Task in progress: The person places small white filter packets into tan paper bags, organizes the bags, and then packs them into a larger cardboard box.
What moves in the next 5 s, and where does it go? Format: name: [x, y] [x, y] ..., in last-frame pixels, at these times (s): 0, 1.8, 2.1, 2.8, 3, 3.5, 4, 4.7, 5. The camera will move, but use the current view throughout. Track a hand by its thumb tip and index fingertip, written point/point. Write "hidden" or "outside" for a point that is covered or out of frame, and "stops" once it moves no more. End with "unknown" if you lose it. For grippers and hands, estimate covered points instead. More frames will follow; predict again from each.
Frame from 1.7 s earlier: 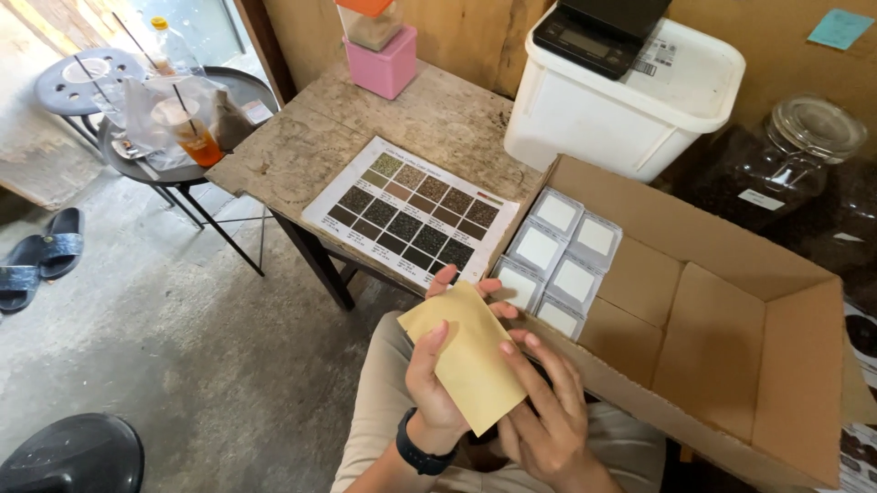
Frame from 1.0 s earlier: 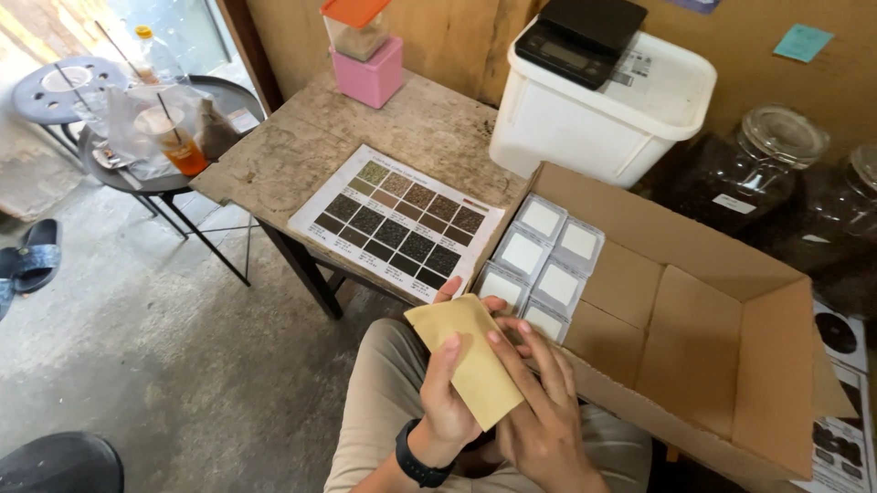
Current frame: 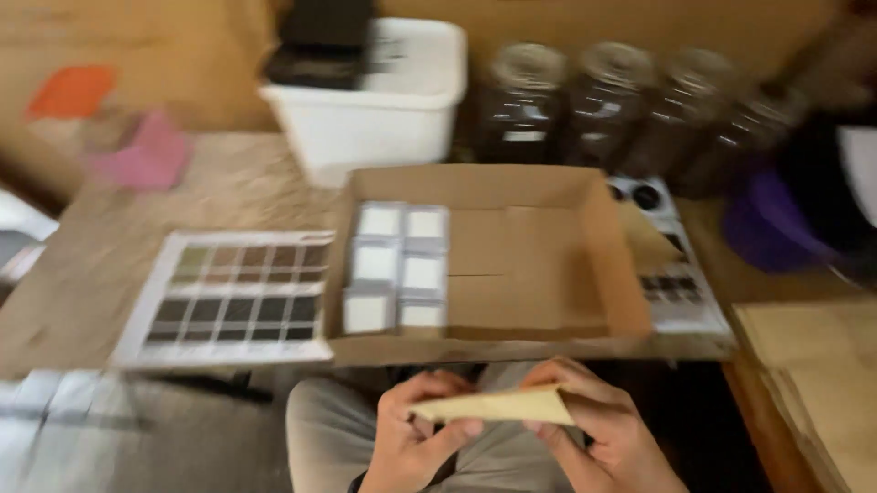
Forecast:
tan paper bag: [493, 405] outside outside outside outside outside hidden hidden hidden
tan paper bag: [647, 240] [647, 240] [647, 240] [647, 240] [647, 240] [647, 240] [648, 231] [697, 204] [632, 246]
right hand: [528, 421]/[520, 416] outside outside outside outside outside [641, 269]/[659, 250] [727, 250]/[723, 233] [716, 262]/[703, 246]

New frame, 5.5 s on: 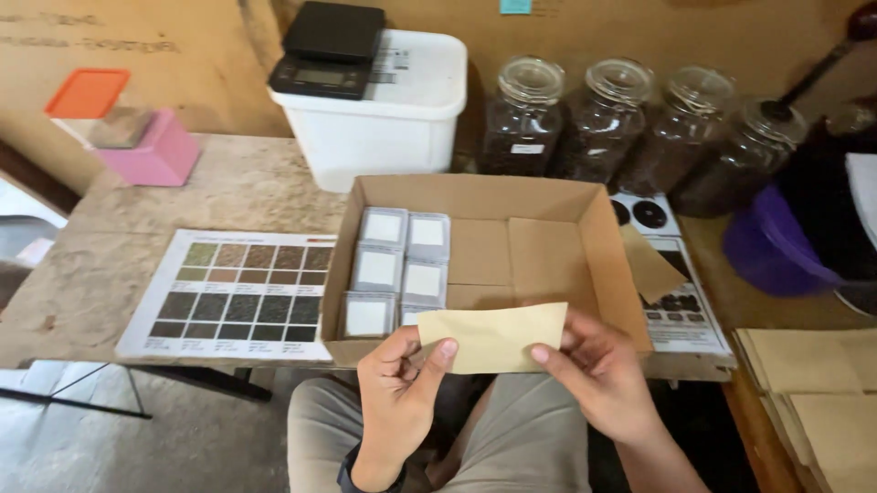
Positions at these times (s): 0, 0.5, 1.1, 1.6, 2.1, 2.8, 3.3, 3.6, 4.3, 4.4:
tan paper bag: [492, 338] [402, 327] [404, 341] [390, 329] [370, 327] [339, 387] [346, 391] [366, 389] stops
left hand: [450, 344]/[453, 330] [446, 398]/[428, 385] [418, 410]/[426, 400] [410, 385]/[414, 387] [397, 388]/[407, 375] [309, 423]/[286, 333] [317, 433]/[276, 331] [293, 438]/[270, 321] [301, 424]/[305, 343] [323, 409]/[308, 344]
right hand: [535, 348]/[531, 307] [437, 402]/[431, 370] [436, 407]/[428, 379] [435, 394]/[432, 386] [415, 382]/[419, 370] [378, 422]/[375, 412] [397, 429]/[384, 419] [394, 430]/[402, 425] [412, 438]/[402, 424] [404, 438]/[393, 417]

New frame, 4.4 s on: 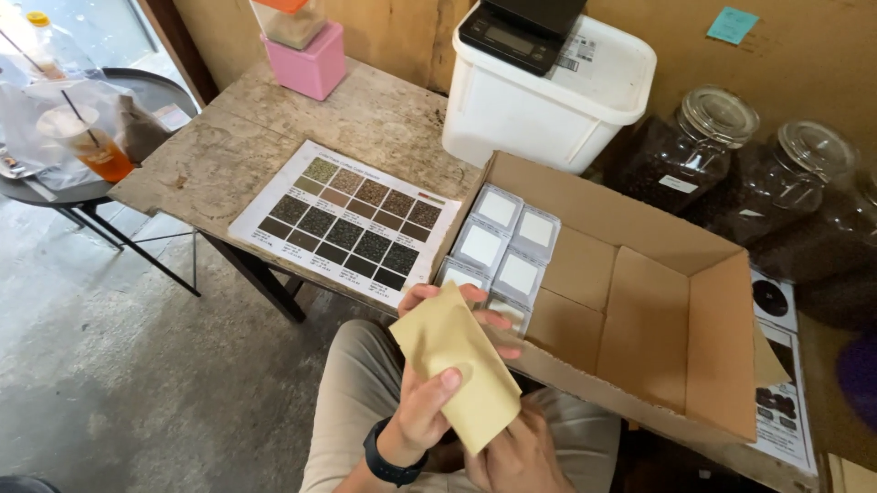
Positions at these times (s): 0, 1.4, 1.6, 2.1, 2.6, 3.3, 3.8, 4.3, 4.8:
tan paper bag: [456, 366] [384, 300] [376, 293] [386, 281] [378, 288] [408, 339] [420, 351] [432, 345] [426, 345]
white filter packet: [506, 316] [506, 316] [498, 312] [504, 322] [548, 295] [501, 368] [512, 375] [506, 375] [483, 378]
left hand: [456, 372]/[444, 301] [356, 321]/[361, 262] [347, 314]/[353, 257] [354, 301]/[359, 248] [340, 297]/[348, 258] [362, 348]/[367, 291] [377, 360]/[375, 298] [385, 340]/[395, 294] [380, 336]/[402, 294]
right hand: [470, 422]/[466, 398] [530, 313]/[530, 305] [499, 323]/[515, 297] [509, 328]/[521, 305] [556, 301]/[559, 279] [507, 386]/[493, 361] [519, 393]/[499, 371] [516, 387]/[509, 371] [502, 384]/[497, 366]

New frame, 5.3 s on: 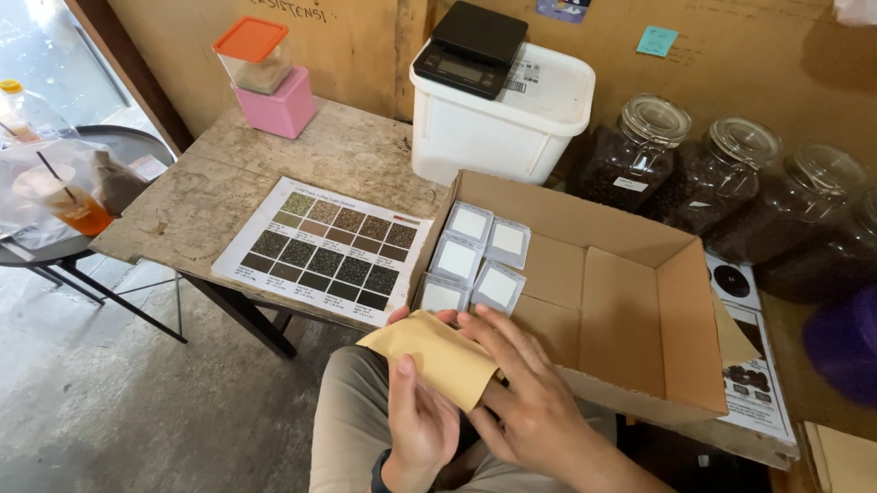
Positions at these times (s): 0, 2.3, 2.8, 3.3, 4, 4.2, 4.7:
tan paper bag: [432, 357] outside outside outside outside outside hidden
tan paper bag: [736, 337] [736, 337] [736, 337] [725, 307] [812, 288] [668, 348] [565, 378]
right hand: [466, 395]/[460, 364] outside outside [705, 333]/[716, 342] [859, 327]/[849, 306] [739, 362]/[715, 339] [620, 406]/[612, 349]

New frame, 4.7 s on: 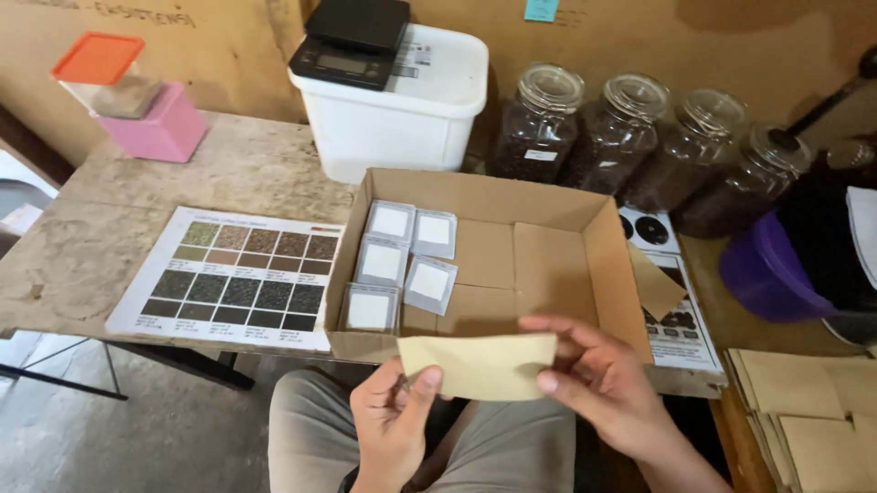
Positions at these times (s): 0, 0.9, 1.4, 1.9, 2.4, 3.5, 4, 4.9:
tan paper bag: [477, 366] [449, 372] [436, 366] [421, 366] [417, 375] [418, 391] [422, 400] [424, 399]
left hand: [432, 375]/[443, 373] [466, 427]/[456, 418] [450, 403]/[456, 405] [439, 408]/[452, 398] [372, 389]/[377, 314] [354, 403]/[389, 320] [354, 417]/[393, 320] [378, 426]/[390, 317]
right hand: [535, 380]/[523, 325] [466, 445]/[457, 398] [473, 411]/[463, 389] [451, 416]/[445, 403] [476, 406]/[466, 416] [441, 442]/[431, 442] [451, 454]/[435, 463] [453, 440]/[458, 449]

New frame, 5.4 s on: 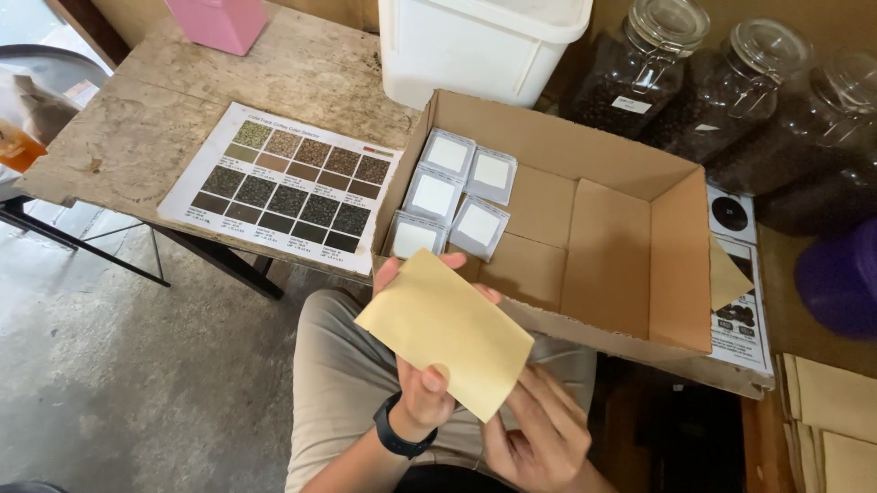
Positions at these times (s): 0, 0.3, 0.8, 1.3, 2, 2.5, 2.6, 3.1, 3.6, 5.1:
tan paper bag: [444, 333] [460, 348] [464, 348] [417, 329] [351, 293] [354, 294] [353, 293] [360, 291] [364, 284] [349, 306]
white filter packet: [478, 226] [478, 226] [478, 226] [478, 226] [471, 223] [472, 212] [477, 206] [493, 204] [495, 188] [418, 336]
left hand: [434, 374]/[397, 265] [453, 393]/[427, 271] [443, 393]/[425, 274] [381, 341]/[388, 275] [292, 295]/[320, 260] [297, 293]/[326, 259] [296, 295]/[323, 260] [305, 292]/[329, 258] [308, 288]/[330, 254] [298, 312]/[316, 283]
right hand: [493, 394]/[495, 378] [484, 394]/[488, 371] [477, 392]/[487, 384] [467, 390]/[468, 381] [461, 248]/[478, 222] [483, 226]/[485, 224] [489, 208]/[474, 203] [500, 186]/[491, 174] [507, 177]/[509, 163] [448, 356]/[445, 353]

